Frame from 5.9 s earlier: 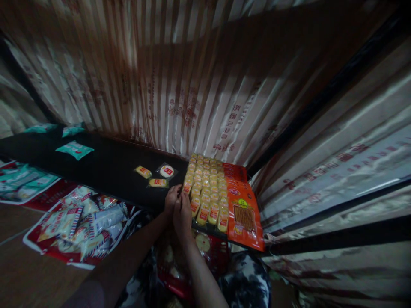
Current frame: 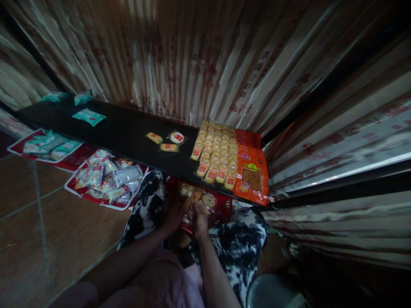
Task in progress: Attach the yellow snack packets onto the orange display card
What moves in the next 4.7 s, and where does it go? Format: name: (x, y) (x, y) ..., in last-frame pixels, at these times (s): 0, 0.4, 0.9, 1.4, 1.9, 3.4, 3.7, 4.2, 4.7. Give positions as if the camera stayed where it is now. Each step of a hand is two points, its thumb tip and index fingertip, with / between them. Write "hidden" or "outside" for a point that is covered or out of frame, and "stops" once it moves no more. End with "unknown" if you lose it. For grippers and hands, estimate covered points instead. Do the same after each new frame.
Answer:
left hand: (184, 206)/(187, 207) (182, 204)/(186, 206) (181, 203)/(183, 204) (180, 208)/(183, 207) (183, 208)/(186, 207) (188, 212)/(190, 205) (186, 210)/(189, 204) (183, 208)/(185, 201) (182, 205)/(183, 198)

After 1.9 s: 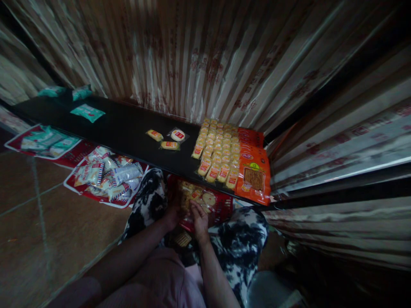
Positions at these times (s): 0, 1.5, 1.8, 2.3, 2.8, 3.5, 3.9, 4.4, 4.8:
yellow snack packet with red label: (186, 204) (192, 201) (191, 202) (190, 201) (188, 199) (188, 182) (187, 171) (190, 159) (194, 156)
left hand: (183, 206)/(186, 205) (188, 210)/(190, 203) (187, 209)/(189, 202) (184, 206)/(186, 200) (183, 203)/(184, 196) (182, 190)/(183, 184) (183, 176)/(184, 172) (186, 165)/(188, 161) (189, 161)/(191, 158)
right hand: (192, 206)/(191, 202) (192, 207)/(189, 206) (192, 208)/(190, 206) (190, 207)/(192, 200) (189, 204)/(191, 198) (191, 192)/(191, 185) (191, 183)/(190, 175) (192, 175)/(191, 166) (193, 172)/(191, 163)

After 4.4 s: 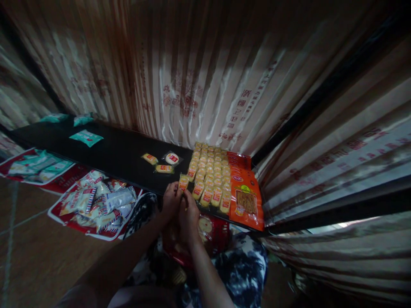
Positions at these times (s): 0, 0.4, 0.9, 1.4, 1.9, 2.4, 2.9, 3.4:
yellow snack packet with red label: (183, 183) (187, 179) stops
left hand: (179, 189)/(181, 185) (182, 184)/(184, 182) (184, 183)/(185, 181) (185, 184)/(186, 182) (186, 184)/(187, 184) (186, 184)/(188, 182) (183, 185)/(186, 182) (179, 194)/(183, 191)
right hand: (185, 199)/(184, 190) (186, 196)/(184, 186) (187, 194)/(185, 184) (186, 192)/(185, 182) (187, 192)/(185, 183) (186, 195)/(185, 184) (186, 199)/(183, 187) (185, 207)/(180, 196)

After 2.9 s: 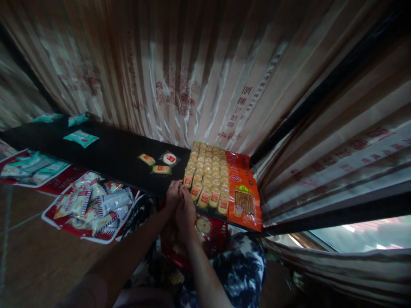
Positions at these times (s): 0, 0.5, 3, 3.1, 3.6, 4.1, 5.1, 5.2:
left hand: (181, 186)/(184, 183) (176, 195)/(181, 192) (182, 247)/(187, 234) unknown
right hand: (183, 201)/(180, 189) (182, 209)/(177, 198) (183, 230)/(182, 228) (184, 231)/(184, 230) (190, 232)/(188, 229) unknown

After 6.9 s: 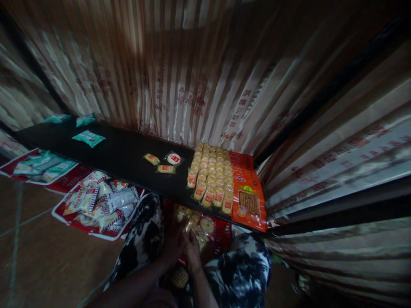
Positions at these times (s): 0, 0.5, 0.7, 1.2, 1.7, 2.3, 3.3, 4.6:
yellow snack packet with red label: (190, 225) (186, 227) (183, 226) (181, 223) (180, 214) (183, 195) (189, 184) (191, 187)
left hand: (184, 237)/(186, 224) (181, 234)/(182, 227) (181, 233)/(182, 227) (177, 229)/(179, 222) (175, 224)/(176, 215) (178, 203)/(181, 198) (184, 190)/(185, 187) (186, 190)/(186, 189)
right hand: (184, 231)/(183, 228) (186, 233)/(187, 230) (185, 233)/(185, 228) (184, 231)/(185, 224) (184, 225)/(183, 218) (188, 209)/(187, 202) (191, 202)/(190, 192) (192, 206)/(189, 196)

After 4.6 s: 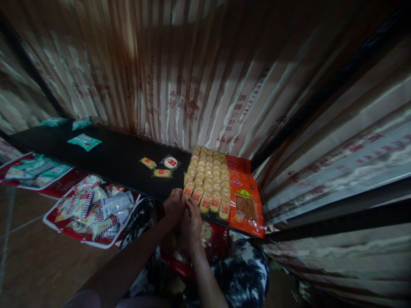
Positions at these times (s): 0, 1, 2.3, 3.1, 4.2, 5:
left hand: (182, 194)/(182, 193) (181, 195)/(183, 195) (185, 182)/(187, 175) (189, 176)/(192, 170) (172, 190)/(176, 188) unknown
right hand: (188, 211)/(185, 201) (187, 205)/(184, 196) (215, 198)/(220, 188) (212, 193)/(219, 185) (203, 220)/(202, 209) (175, 249)/(171, 248)

